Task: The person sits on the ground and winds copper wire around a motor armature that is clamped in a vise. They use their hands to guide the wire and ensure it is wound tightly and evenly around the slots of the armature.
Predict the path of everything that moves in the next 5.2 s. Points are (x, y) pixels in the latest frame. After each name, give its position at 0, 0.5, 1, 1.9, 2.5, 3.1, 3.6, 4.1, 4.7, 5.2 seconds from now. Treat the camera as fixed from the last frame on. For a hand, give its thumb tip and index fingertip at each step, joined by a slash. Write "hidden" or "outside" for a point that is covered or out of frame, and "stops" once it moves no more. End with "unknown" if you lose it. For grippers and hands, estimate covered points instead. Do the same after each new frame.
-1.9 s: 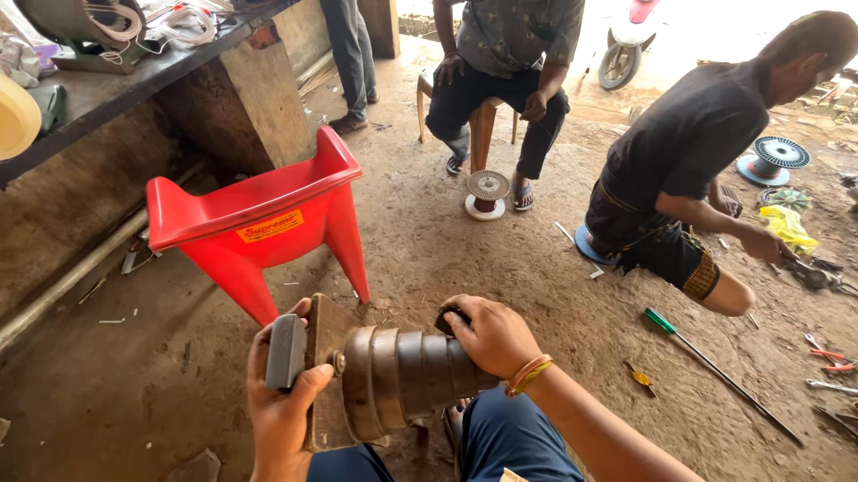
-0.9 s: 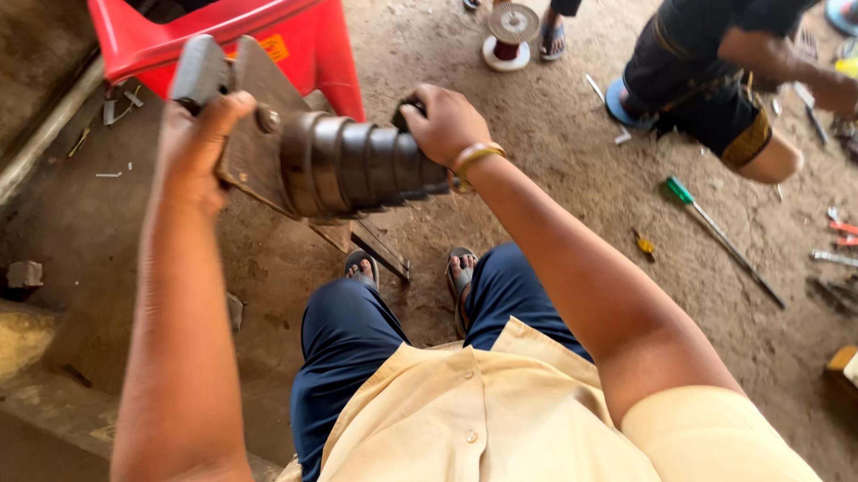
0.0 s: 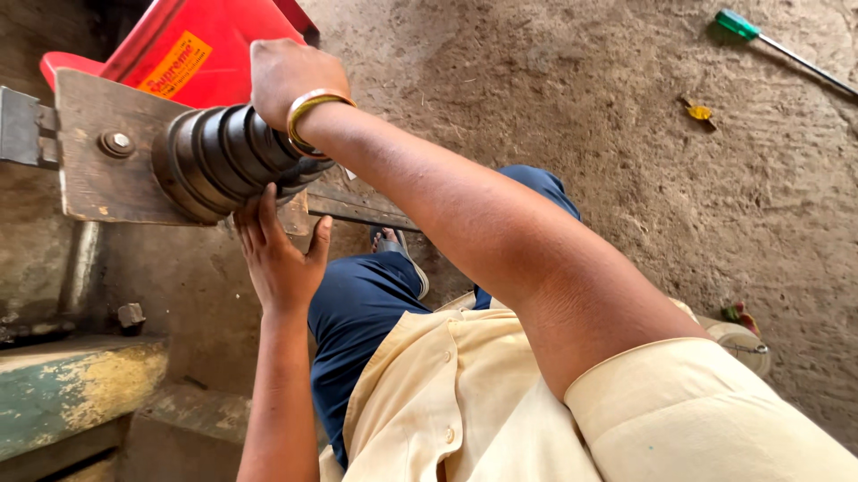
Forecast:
stepped cone winding form on a stand with wooden plate: (214, 161) (210, 194) (205, 205) (221, 213) (221, 214) (217, 211) (216, 212) (218, 212) (234, 208) (240, 210)
small dark green folded pad: (261, 96) (248, 110) (245, 119) (253, 125) (255, 125) (249, 121) (250, 123) (249, 122) (254, 123) (264, 123)
left hand: (330, 219)/(271, 187) (333, 224)/(271, 201) (321, 223)/(265, 214) (304, 222)/(278, 227) (300, 221)/(275, 226) (302, 219)/(280, 231) (301, 219)/(278, 229) (302, 219)/(280, 228) (291, 232)/(278, 235) (303, 249)/(273, 234)
right hand: (273, 81)/(270, 74) (248, 108)/(260, 108) (240, 117)/(254, 110) (243, 122)/(252, 114) (246, 123)/(255, 113) (241, 122)/(249, 111) (239, 123)/(247, 112) (238, 122)/(246, 111) (244, 121)/(251, 114) (252, 121)/(263, 110)

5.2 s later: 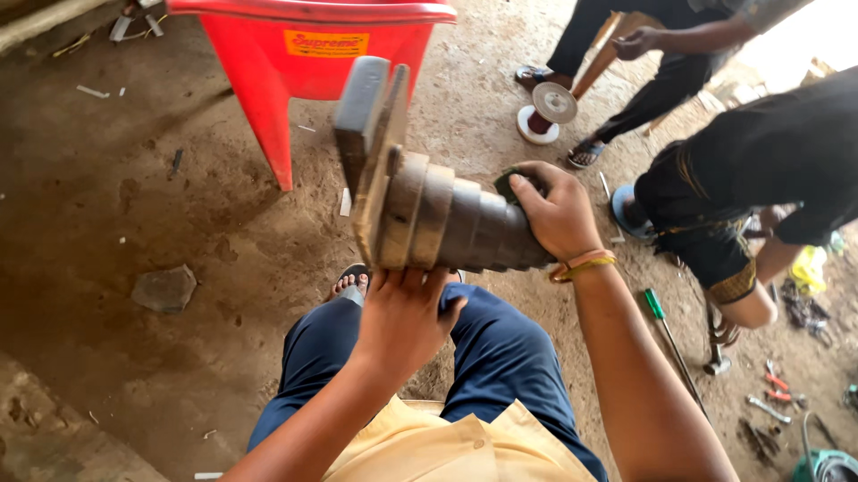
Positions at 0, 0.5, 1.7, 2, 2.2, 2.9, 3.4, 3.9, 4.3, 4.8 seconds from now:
small dark green folded pad: (513, 183) (498, 184) (536, 173) (576, 207) (577, 276) (533, 280) (529, 275) (531, 270) (530, 270) (576, 256)
left hand: (461, 301)/(445, 266) (489, 211)/(484, 181) (509, 227)/(498, 204) (505, 225)/(491, 204) (504, 231)/(496, 212) (509, 254)/(506, 203) (495, 279)/(510, 200) (491, 240)/(503, 196) (491, 234)/(501, 193) (493, 226)/(502, 191)
right hand: (516, 179)/(516, 172) (500, 183)/(498, 174) (545, 166)/(537, 159) (589, 211)/(580, 194) (585, 276)/(580, 259) (529, 285)/(539, 282) (526, 278)/(539, 278) (530, 276)/(539, 270) (531, 276)/(537, 268) (576, 263)/(577, 251)

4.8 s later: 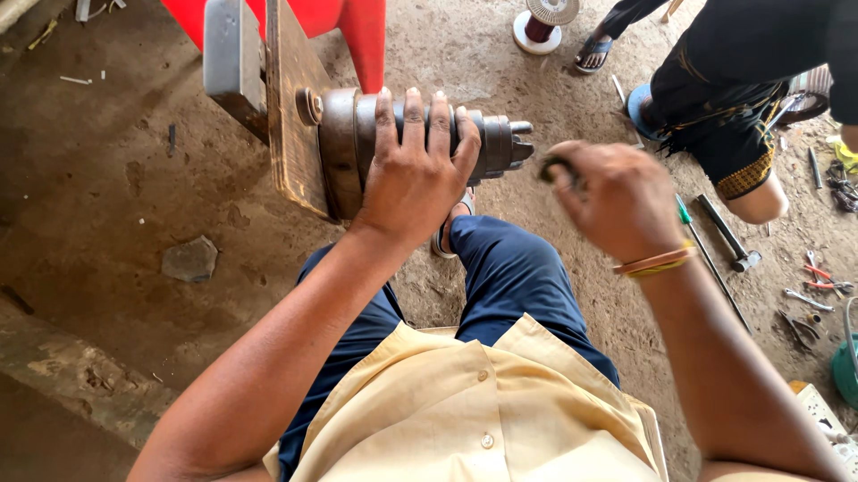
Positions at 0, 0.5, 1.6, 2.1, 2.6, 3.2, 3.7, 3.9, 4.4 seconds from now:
stepped cone winding form on a stand with wooden plate: (373, 147) (371, 146) (365, 156) (371, 154) (363, 150) (371, 149) (376, 141) (370, 139) (344, 145)
small dark green folded pad: (554, 169) (570, 192) (510, 192) (510, 190) (507, 186) (501, 119) (469, 195) (461, 216) (439, 216)
left hand: (456, 152)/(456, 111) (462, 201)/(457, 108) (461, 179)/(451, 115) (450, 156)/(449, 116) (448, 157)/(446, 113) (456, 168)/(460, 131) (458, 170)/(473, 118) (458, 159)/(487, 122) (433, 156)/(469, 110)
right hand: (554, 175)/(554, 163) (573, 191)/(573, 178) (513, 194)/(515, 180) (512, 196)/(511, 180) (507, 192)/(512, 171) (507, 121)/(496, 110) (477, 202)/(470, 193) (464, 217)/(455, 211) (449, 209)/(445, 220)

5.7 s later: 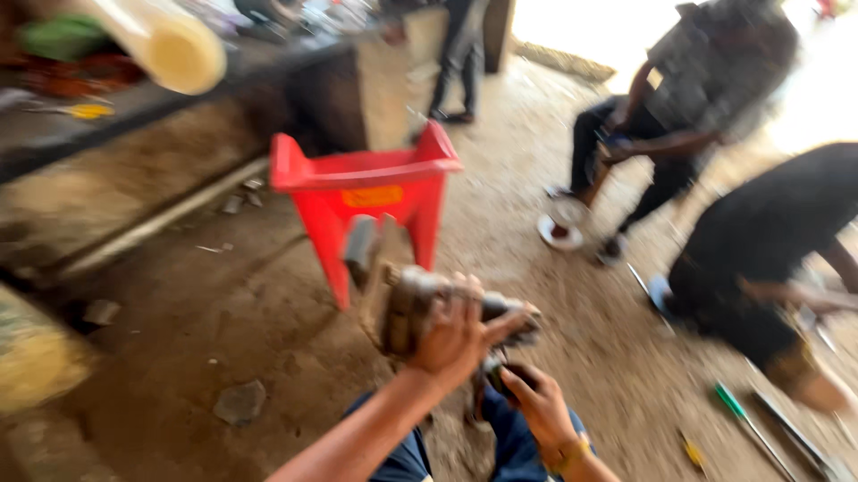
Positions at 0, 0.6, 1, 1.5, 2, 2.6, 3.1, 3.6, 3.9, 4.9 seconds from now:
small dark green folded pad: (501, 378) (510, 401) (510, 405) (507, 406) (505, 411) (506, 408) (529, 312) (501, 429) (526, 318) (527, 320)
thin copper wire: hidden (573, 293) (573, 300) (579, 288) (570, 291) (566, 292) (563, 287) (559, 282) (514, 349) (522, 351)
left hand: (487, 320)/(530, 300) (493, 333)/(537, 313) (498, 340)/(532, 323) (503, 349)/(552, 336) (501, 354)/(543, 338) (494, 340)/(503, 302) (495, 346)/(502, 309) (487, 338)/(492, 301) (488, 340)/(493, 304) (484, 348)/(497, 304)
right hand: (507, 373)/(499, 370) (516, 394)/(508, 391) (514, 403)/(509, 401) (512, 403)/(508, 401) (508, 411)/(504, 407) (513, 408)/(507, 402) (542, 314)/(541, 308) (517, 431)/(515, 421) (528, 334)/(513, 314) (533, 339)/(524, 330)

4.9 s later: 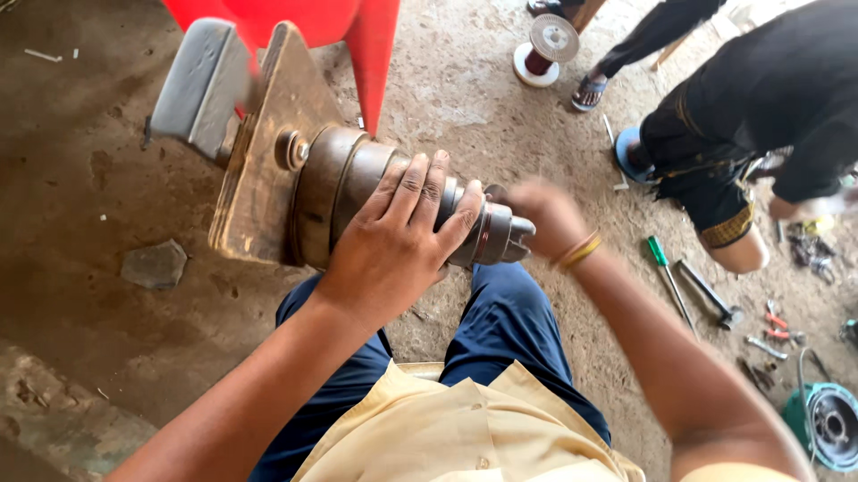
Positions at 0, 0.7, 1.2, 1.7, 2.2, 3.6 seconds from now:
stepped cone winding form on a stand with wooden plate: (355, 201) (343, 195) (334, 196) (333, 203) (329, 203) (325, 194)
small dark green folded pad: (496, 195) (470, 269) (472, 263) (463, 272) (460, 291) (456, 288)
left hand: (445, 242)/(473, 182) (437, 220)/(460, 176) (441, 234)/(458, 170) (435, 230)/(452, 176) (430, 239)/(448, 177) (427, 217)/(449, 175)
right hand: (500, 220)/(490, 208) (478, 284)/(468, 278) (479, 271)/(475, 261) (469, 275)/(466, 264) (461, 285)/(448, 272) (459, 281)/(460, 274)

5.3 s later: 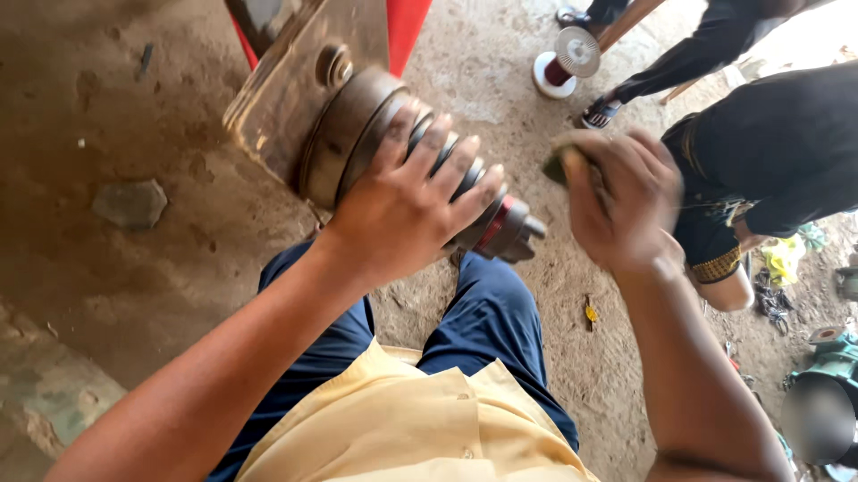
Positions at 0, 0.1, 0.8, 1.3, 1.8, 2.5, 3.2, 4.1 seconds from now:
small dark green folded pad: (560, 165) (550, 180) (479, 278) (538, 216) (555, 190) (436, 323) (544, 180) (540, 182)
left hand: (462, 203)/(496, 166) (463, 210)/(497, 169) (460, 208)/(492, 171) (459, 220)/(497, 180) (462, 221)/(499, 182) (462, 220)/(502, 170) (466, 223)/(508, 173) (451, 245)/(496, 180)
right hand: (559, 194)/(555, 196) (509, 214)/(510, 209) (537, 248)/(539, 271) (530, 238)/(521, 236) (534, 223)/(534, 218) (465, 313)/(466, 304) (546, 208)/(546, 221) (543, 202)/(542, 200)

